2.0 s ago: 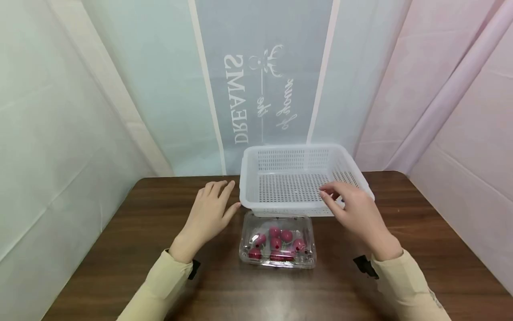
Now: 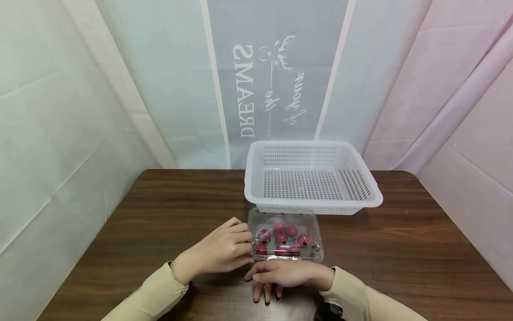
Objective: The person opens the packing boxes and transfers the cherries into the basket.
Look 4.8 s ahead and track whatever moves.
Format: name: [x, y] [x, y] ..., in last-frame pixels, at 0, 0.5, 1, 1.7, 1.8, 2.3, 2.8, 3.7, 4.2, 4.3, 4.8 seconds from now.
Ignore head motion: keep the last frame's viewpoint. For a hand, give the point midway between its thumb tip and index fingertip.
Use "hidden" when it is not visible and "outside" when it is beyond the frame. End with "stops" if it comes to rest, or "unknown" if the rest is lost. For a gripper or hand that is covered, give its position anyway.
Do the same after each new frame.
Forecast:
left hand: [254, 260] [255, 261] [254, 260] [253, 258] [253, 257] [255, 256] [257, 256] [257, 252] [258, 255] [260, 257] [279, 261]
right hand: [253, 283] [251, 272] [251, 269] [257, 264] [256, 264] [256, 263] [257, 264] [258, 265] [256, 266] [256, 267] [270, 284]

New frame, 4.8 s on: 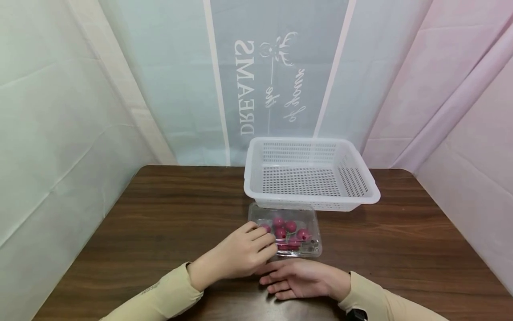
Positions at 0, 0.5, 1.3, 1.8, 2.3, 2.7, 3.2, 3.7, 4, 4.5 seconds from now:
left hand: [277, 255] [303, 256] [325, 256] [330, 251] [333, 250] [332, 250] [331, 250] [332, 250] [328, 254] [310, 246]
right hand: [267, 277] [303, 286] [328, 260] [327, 257] stops

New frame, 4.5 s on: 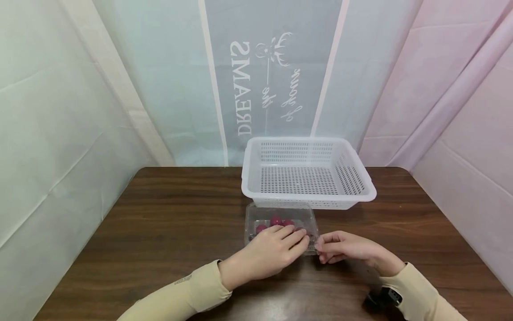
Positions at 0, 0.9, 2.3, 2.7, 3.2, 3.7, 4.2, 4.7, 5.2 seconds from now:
clear plastic clamshell box: [281, 229] [285, 233] [294, 244] [295, 248] [293, 248] [289, 248] [285, 249] [279, 247] [277, 244]
left hand: [307, 244] [282, 236] [277, 213] [265, 211] [260, 212] [246, 215] [234, 220] [217, 240] [213, 245]
right hand: [324, 254] [328, 249] [344, 250] [344, 244] [342, 240] [338, 236] [334, 233] [333, 230] [328, 224]

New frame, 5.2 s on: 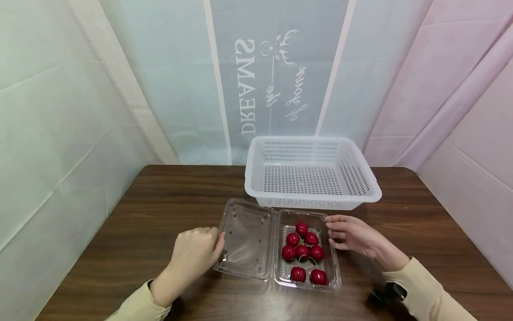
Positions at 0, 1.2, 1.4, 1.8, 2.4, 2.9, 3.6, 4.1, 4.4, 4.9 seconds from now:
left hand: [216, 244] [224, 242] [225, 243] [228, 246] [230, 247] [254, 236] [285, 232] stops
right hand: [332, 225] [334, 216] [334, 216] [334, 217] [334, 216] [339, 215] [343, 217] [333, 221] [320, 233] [311, 239]

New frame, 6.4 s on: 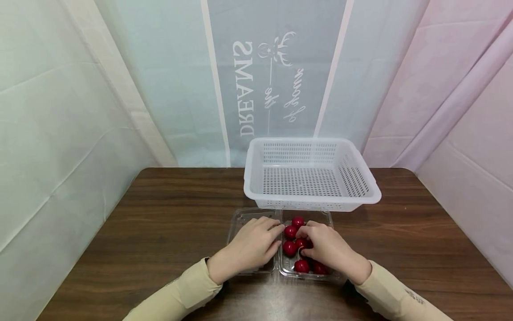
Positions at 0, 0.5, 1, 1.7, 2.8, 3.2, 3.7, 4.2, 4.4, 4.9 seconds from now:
red cherry: [301, 243] [301, 243] [303, 240] [309, 233] [313, 193] [306, 185] [301, 176] [291, 170] [287, 168] [278, 162]
right hand: [305, 248] [305, 247] [306, 245] [313, 236] [316, 196] [308, 189] [303, 180] [295, 173] [290, 171] [281, 164]

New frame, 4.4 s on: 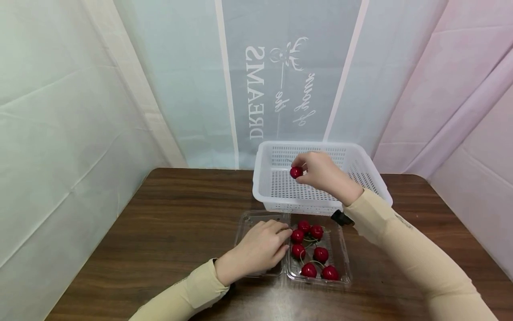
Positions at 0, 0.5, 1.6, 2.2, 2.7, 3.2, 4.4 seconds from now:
red cherry: [297, 172] [287, 165] [278, 160] [274, 167] [274, 176] [273, 181] [270, 186]
right hand: [299, 175] [290, 168] [282, 162] [279, 170] [278, 179] [279, 184] [274, 187]

